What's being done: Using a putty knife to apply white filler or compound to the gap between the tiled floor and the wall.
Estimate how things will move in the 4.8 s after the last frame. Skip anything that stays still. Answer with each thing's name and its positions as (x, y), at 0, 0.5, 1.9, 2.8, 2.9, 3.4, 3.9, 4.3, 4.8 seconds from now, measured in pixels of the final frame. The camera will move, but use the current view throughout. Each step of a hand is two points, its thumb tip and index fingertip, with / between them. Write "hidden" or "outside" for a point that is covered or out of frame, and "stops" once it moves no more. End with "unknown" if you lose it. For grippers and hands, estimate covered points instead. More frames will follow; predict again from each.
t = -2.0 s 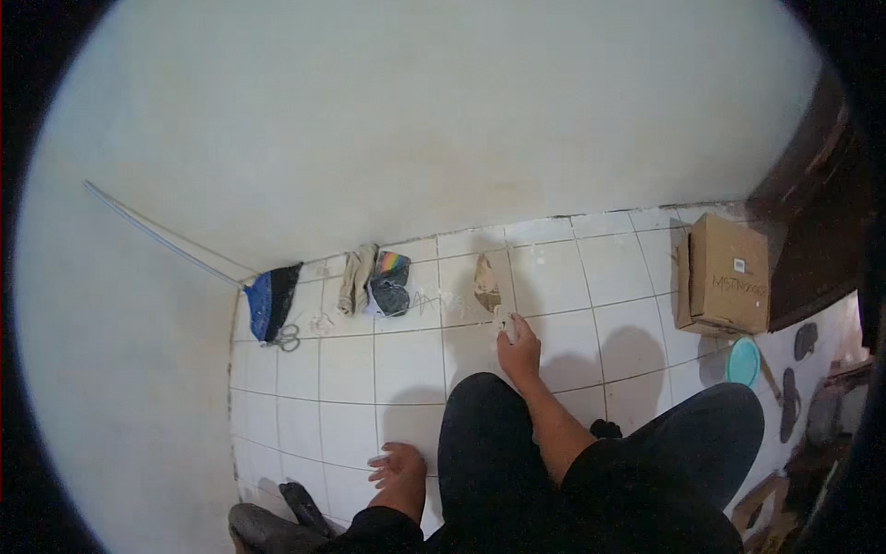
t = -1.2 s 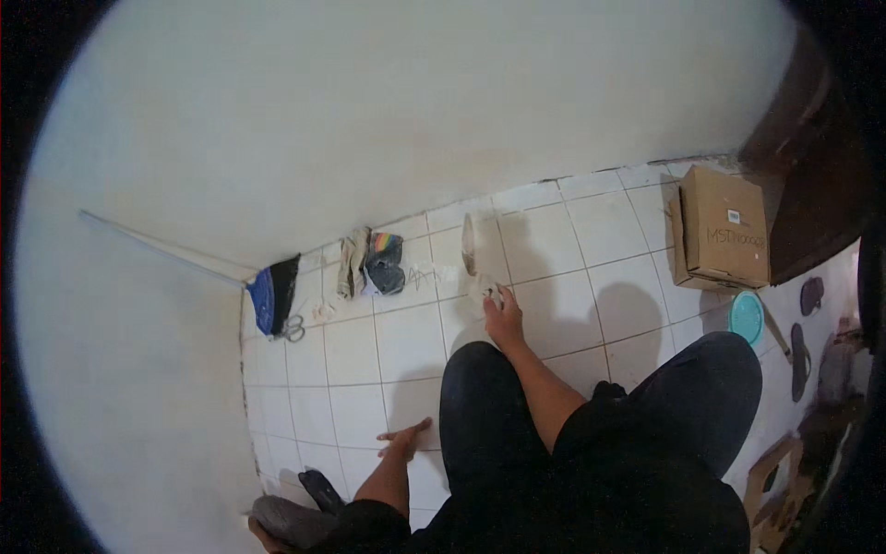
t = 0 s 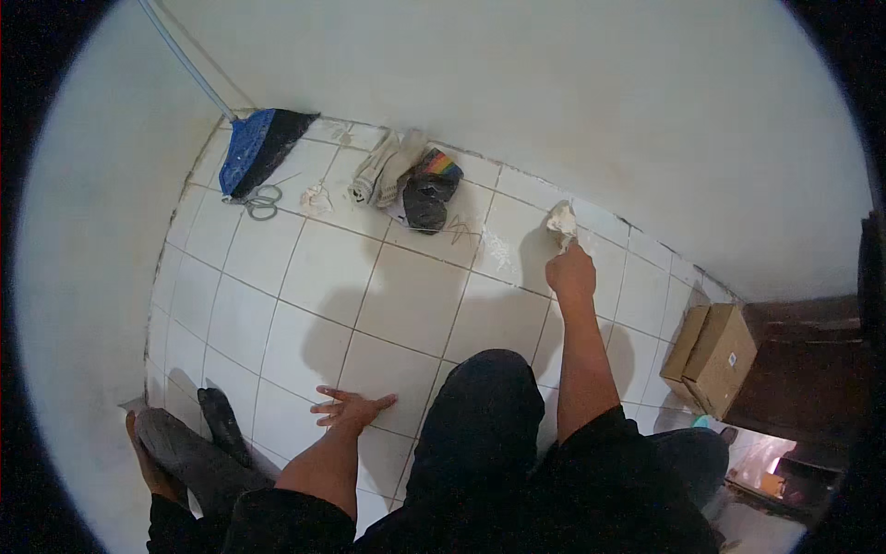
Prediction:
metal trowel with wooden handle: (563, 226) (548, 216) (500, 215) (501, 202) (499, 207) (500, 213) (514, 194) (512, 189) (508, 222)
white plastic bag: (566, 244) (552, 234) (499, 239) (498, 223) (496, 228) (499, 239) (509, 244) (517, 249) (528, 256)
right hand: (557, 257)/(565, 248) (541, 257)/(551, 234) (516, 245)/(520, 235) (514, 234)/(519, 221) (511, 237)/(516, 224) (515, 241)/(521, 229) (526, 222)/(528, 213) (524, 218)/(528, 213) (541, 271)/(550, 239)

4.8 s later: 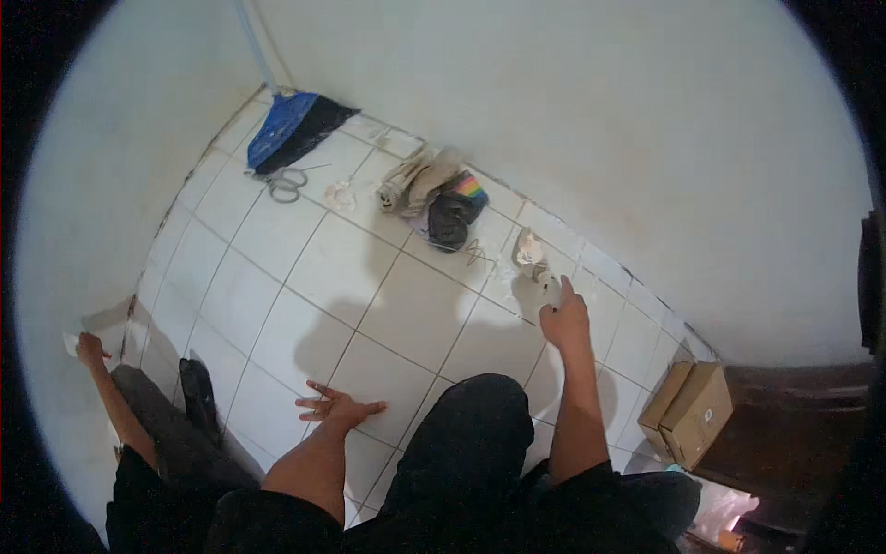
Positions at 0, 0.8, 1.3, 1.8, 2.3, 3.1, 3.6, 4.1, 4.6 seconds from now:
metal trowel with wooden handle: (530, 256) (537, 276) (542, 274) (539, 283) (539, 283) (539, 278) (540, 280) (550, 256) (559, 250)
white plastic bag: (540, 291) (536, 317) (539, 315) (568, 327) (559, 323) (544, 315) (544, 327) (560, 277) (566, 273)
right hand: (550, 308)/(563, 279) (560, 316)/(540, 322) (562, 330)/(556, 330) (592, 323)/(597, 316) (591, 288)/(599, 270) (553, 308)/(571, 299) (546, 332)/(556, 312) (571, 279)/(577, 262) (577, 278)/(580, 267)

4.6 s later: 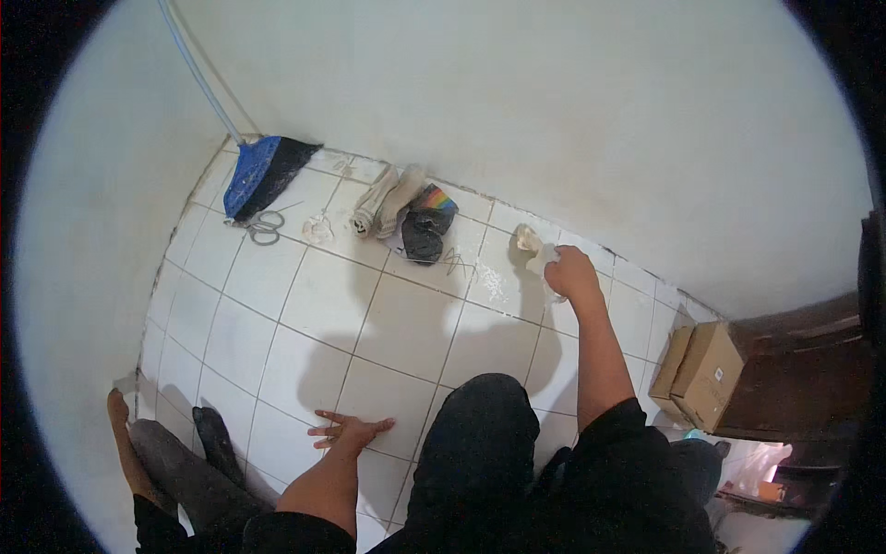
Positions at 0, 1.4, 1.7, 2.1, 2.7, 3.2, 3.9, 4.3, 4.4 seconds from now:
metal trowel with wooden handle: (532, 244) (553, 259) (548, 259) (549, 256) (548, 256) (536, 262) (537, 261) (555, 258) (556, 258)
white plastic bag: (544, 265) (557, 284) (553, 283) (556, 280) (556, 278) (545, 282) (539, 288) (556, 284) (556, 284)
right hand: (555, 267)/(557, 256) (563, 291)/(567, 281) (561, 288)/(563, 278) (566, 290)/(566, 279) (564, 288)/(565, 276) (557, 287)/(558, 277) (552, 298)/(559, 282) (561, 295)/(565, 284) (563, 296)/(567, 287)

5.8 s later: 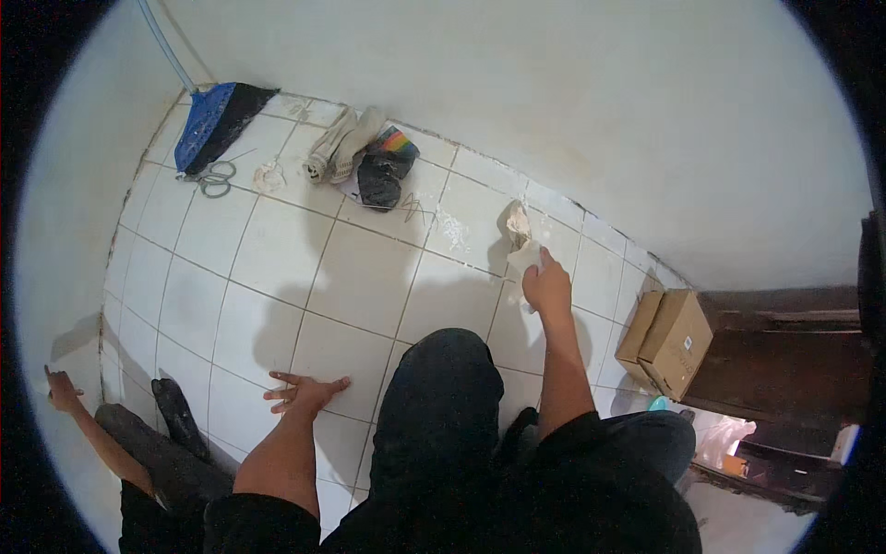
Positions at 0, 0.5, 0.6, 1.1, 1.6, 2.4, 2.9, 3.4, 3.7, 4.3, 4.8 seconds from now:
metal trowel with wooden handle: (519, 231) (534, 218) (536, 215) (530, 215) (531, 214) (533, 214) (533, 216) (532, 210) stops
white plastic bag: (523, 260) (540, 244) (543, 241) (538, 240) (540, 239) (546, 240) (546, 240) (544, 236) (543, 228) (550, 224) (556, 223)
right hand: (535, 269)/(545, 252) (551, 249)/(552, 236) (553, 248)/(554, 236) (549, 244)/(550, 233) (551, 242)/(553, 235) (563, 238)/(559, 228) (559, 242)/(559, 230) (556, 235)/(557, 224) (555, 229)/(556, 223) (560, 219)/(562, 214) (564, 212)/(565, 208)

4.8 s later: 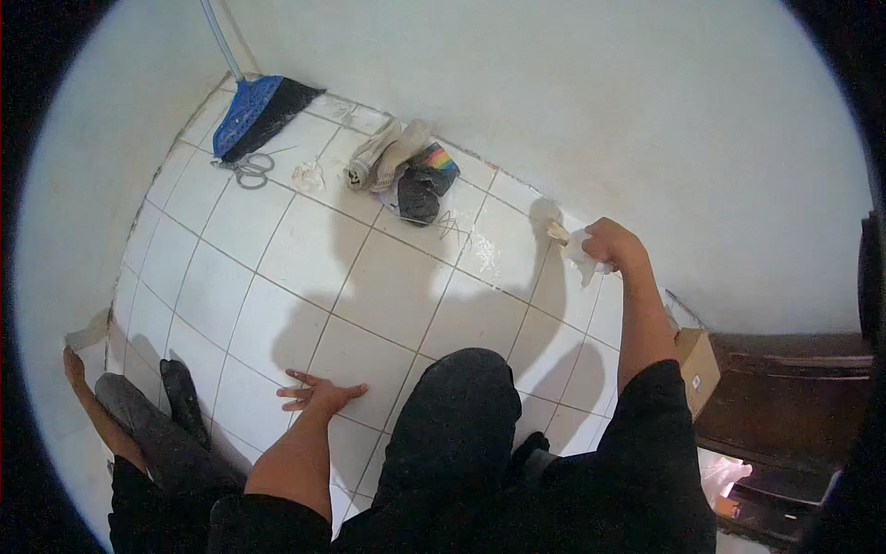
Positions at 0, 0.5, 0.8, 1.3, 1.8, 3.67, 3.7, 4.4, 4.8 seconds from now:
metal trowel with wooden handle: (559, 233) (556, 233) (562, 237) (571, 235) (555, 242) (552, 236) (550, 236) (534, 229) (539, 218)
white plastic bag: (580, 253) (573, 256) (579, 260) (579, 263) (569, 268) (567, 259) (563, 261) (546, 249) (547, 241)
right hand: (589, 244)/(590, 240) (585, 252)/(586, 250) (586, 255)/(587, 251) (584, 260)/(585, 253) (579, 265)/(580, 258) (575, 257)/(573, 249) (572, 257)/(571, 249) (561, 251)/(561, 244) (560, 245)/(561, 241)

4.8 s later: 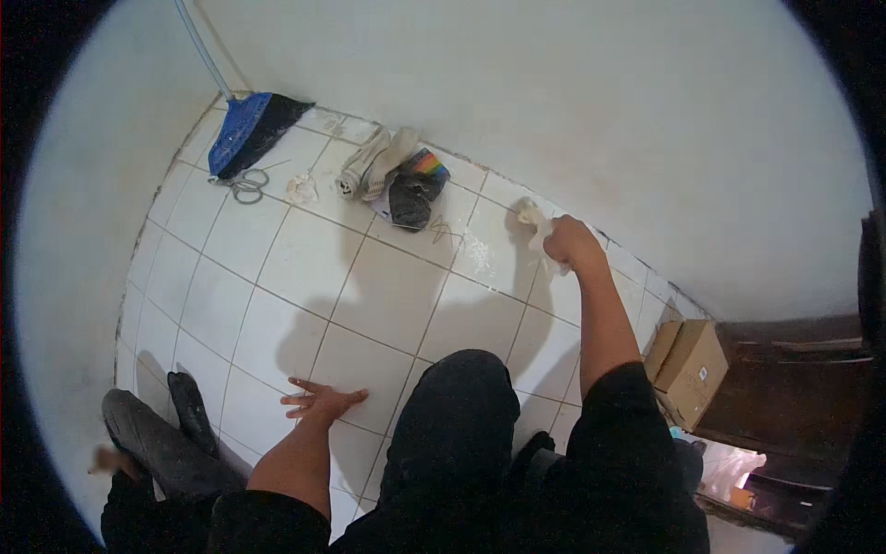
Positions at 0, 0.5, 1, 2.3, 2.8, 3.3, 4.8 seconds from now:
metal trowel with wooden handle: (532, 217) (533, 226) (535, 213) (544, 217) (541, 235) (543, 219) (536, 211)
white plastic bag: (541, 240) (546, 254) (545, 239) (557, 243) (552, 259) (555, 247) (550, 235)

